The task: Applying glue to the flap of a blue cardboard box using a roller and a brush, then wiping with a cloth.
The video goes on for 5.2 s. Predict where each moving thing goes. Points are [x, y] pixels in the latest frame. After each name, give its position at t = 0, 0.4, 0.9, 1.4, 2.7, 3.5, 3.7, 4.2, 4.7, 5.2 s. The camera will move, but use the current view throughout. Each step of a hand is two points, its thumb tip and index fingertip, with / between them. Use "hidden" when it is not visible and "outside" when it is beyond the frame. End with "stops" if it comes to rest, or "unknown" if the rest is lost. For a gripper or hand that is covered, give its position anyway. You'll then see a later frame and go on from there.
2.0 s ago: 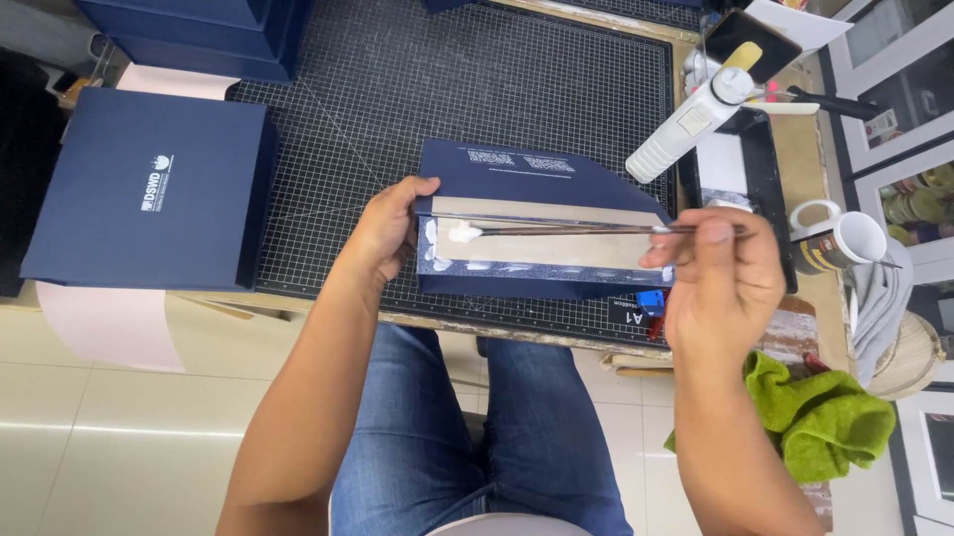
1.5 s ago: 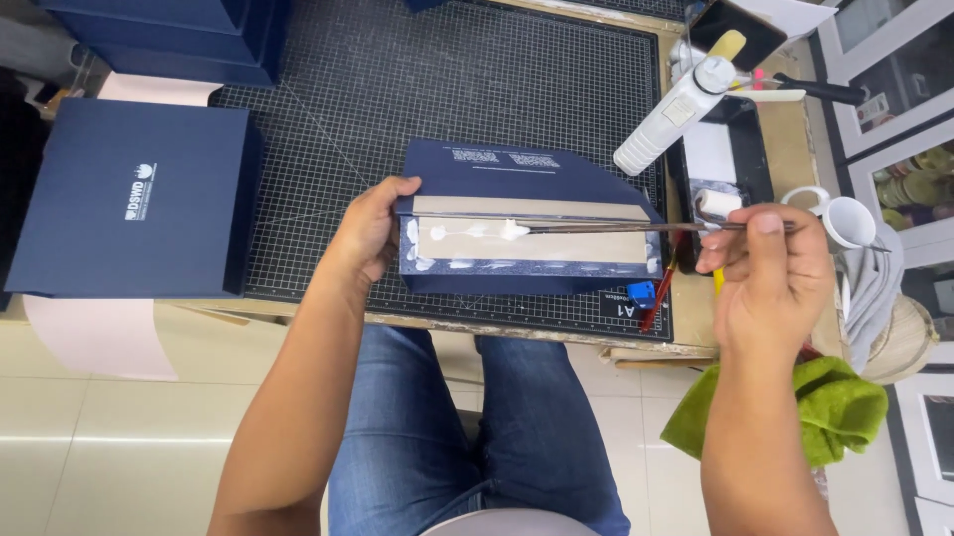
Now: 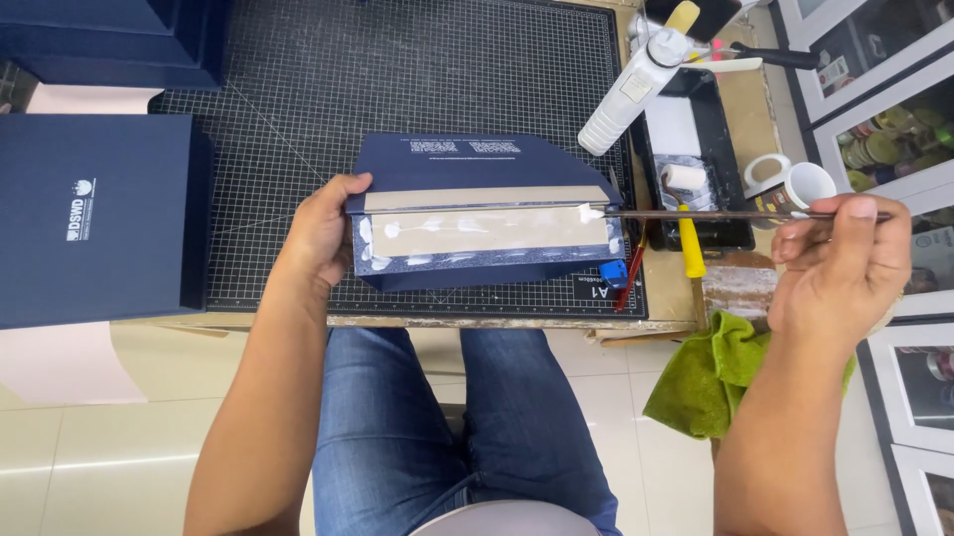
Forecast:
long-handled brown glue brush: [736, 216] [766, 218] [592, 211] [549, 215] [670, 203] [529, 209] [599, 206] [664, 210] [734, 209] [744, 214]
right hand: [861, 201]/[829, 211] [898, 203]/[861, 216] [719, 182]/[705, 190] [668, 193]/[651, 202] [780, 182]/[759, 192] [643, 185]/[628, 195] [704, 190]/[692, 195] [780, 185]/[759, 193] [863, 189]/[823, 200] [869, 200]/[834, 205]

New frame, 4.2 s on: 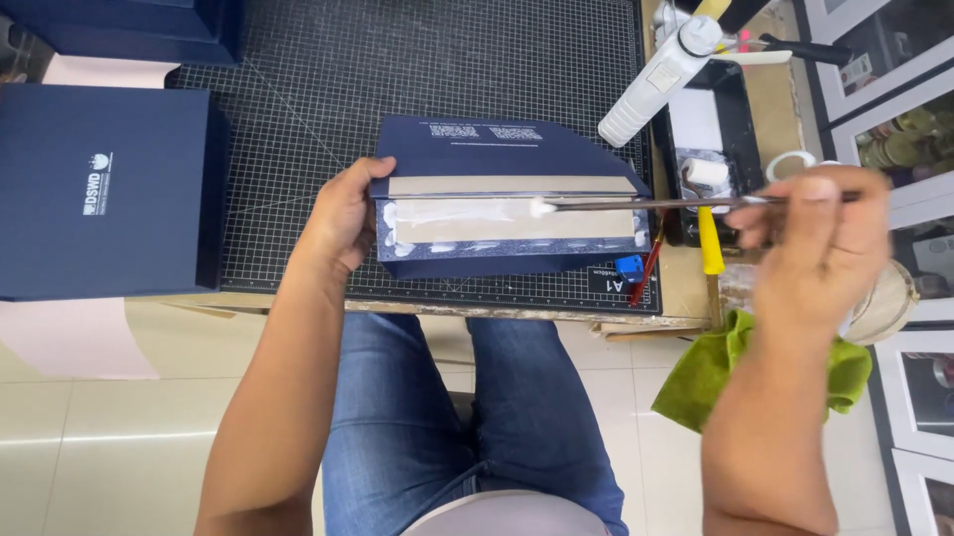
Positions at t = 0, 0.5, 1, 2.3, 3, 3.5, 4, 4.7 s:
long-handled brown glue brush: [696, 203] [768, 204] [779, 209] [799, 263] [800, 256] [807, 259] [803, 251] [805, 245]
right hand: [822, 180]/[798, 188] [909, 187]/[863, 198] [915, 198]/[874, 203] [937, 300]/[895, 288] [943, 287]/[894, 278] [948, 281]/[898, 274] [943, 270]/[897, 263] [947, 273]/[905, 264]

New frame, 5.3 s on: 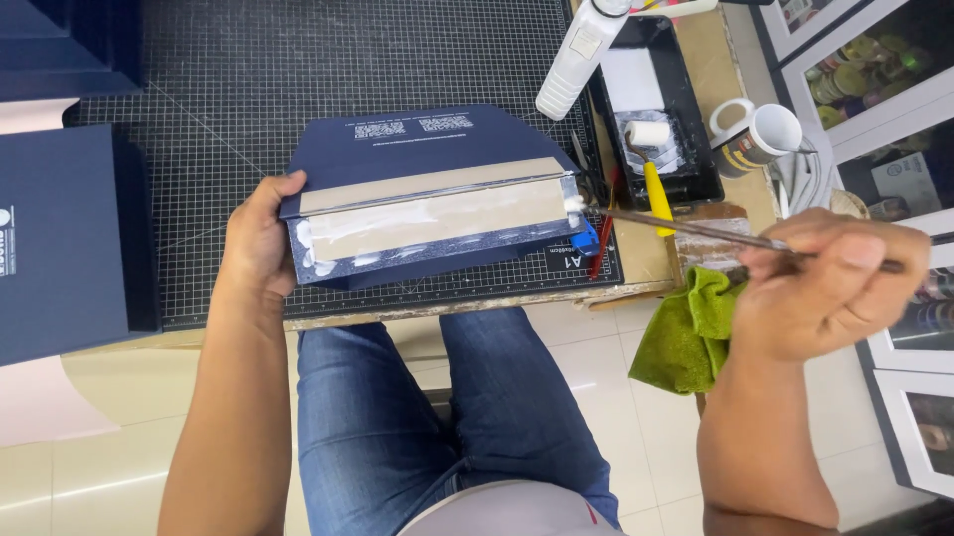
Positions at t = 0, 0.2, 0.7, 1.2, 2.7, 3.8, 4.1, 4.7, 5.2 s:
long-handled brown glue brush: [733, 237] [742, 234] [750, 249] [743, 246] [428, 252] [477, 245] [538, 245] [555, 238] [646, 226]
right hand: [862, 247]/[823, 245] [879, 252]/[844, 248] [885, 250]/[839, 253] [889, 251]/[849, 251] [525, 222]/[508, 229] [574, 216]/[551, 225] [639, 222]/[623, 227] [665, 212]/[647, 220] [766, 203]/[736, 210]

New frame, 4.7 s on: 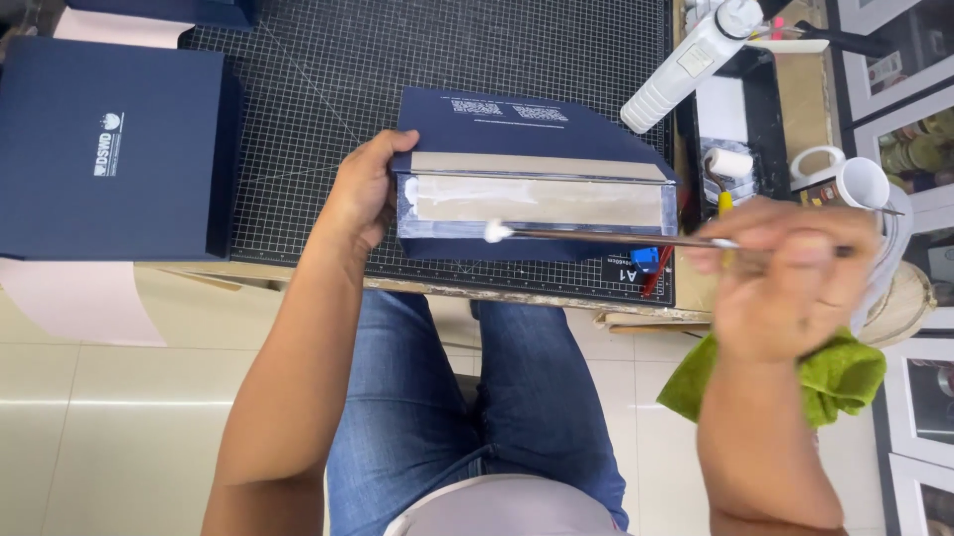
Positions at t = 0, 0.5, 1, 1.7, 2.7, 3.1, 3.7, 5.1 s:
long-handled brown glue brush: [668, 240] [753, 248] [790, 251] [819, 243] [836, 252] [843, 249] [811, 247] [748, 246]
right hand: [801, 233]/[773, 238] [897, 246]/[856, 248] [936, 253]/[885, 255] outside/[929, 244] outside/[949, 257] outside outside/[951, 245] [891, 234]/[856, 244]

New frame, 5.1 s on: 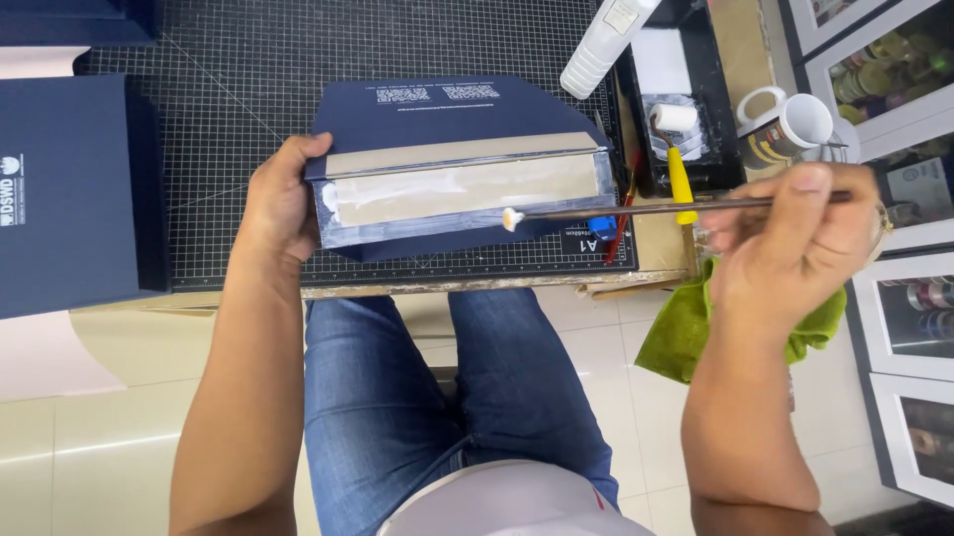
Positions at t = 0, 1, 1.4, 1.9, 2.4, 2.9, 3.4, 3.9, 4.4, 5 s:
long-handled brown glue brush: [678, 207] [618, 170] [701, 166] [424, 256] [419, 287] [395, 256] [401, 261] [402, 251] [427, 273] [452, 289]
left hand: [327, 140]/[331, 149] [329, 140]/[339, 150] [330, 140]/[345, 149] [334, 141]/[356, 148] [336, 140]/[358, 148] stops
right hand: [810, 176]/[782, 190] [755, 127]/[734, 140] [846, 138]/[789, 140] [478, 297]/[462, 263] [474, 322]/[460, 298] [451, 285]/[441, 271] [455, 279]/[448, 261] [457, 260]/[446, 252] [490, 291]/[471, 270] [519, 306]/[498, 282]

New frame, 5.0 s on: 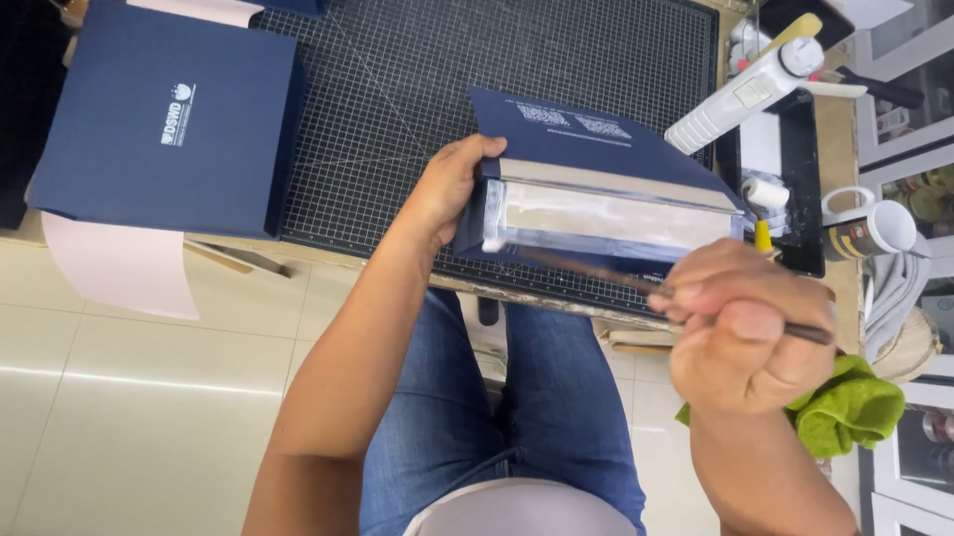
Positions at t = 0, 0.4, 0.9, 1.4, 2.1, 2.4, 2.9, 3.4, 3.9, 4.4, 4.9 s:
long-handled brown glue brush: [656, 289] [656, 256] [701, 257] [757, 268] [838, 301] [862, 296] [886, 313] [856, 245] [820, 238] [880, 245] [923, 259]
left hand: [503, 143]/[516, 156] [503, 144]/[520, 156] [502, 143]/[516, 152] [498, 143]/[503, 155] [498, 141]/[499, 151] stops
right hand: [742, 315]/[699, 292] [743, 299]/[700, 281] [789, 302]/[754, 286] [848, 316]/[813, 300] [919, 330]/[880, 312] [953, 333]/[917, 322] outside/[920, 338] outside outside/[909, 238] outside outside

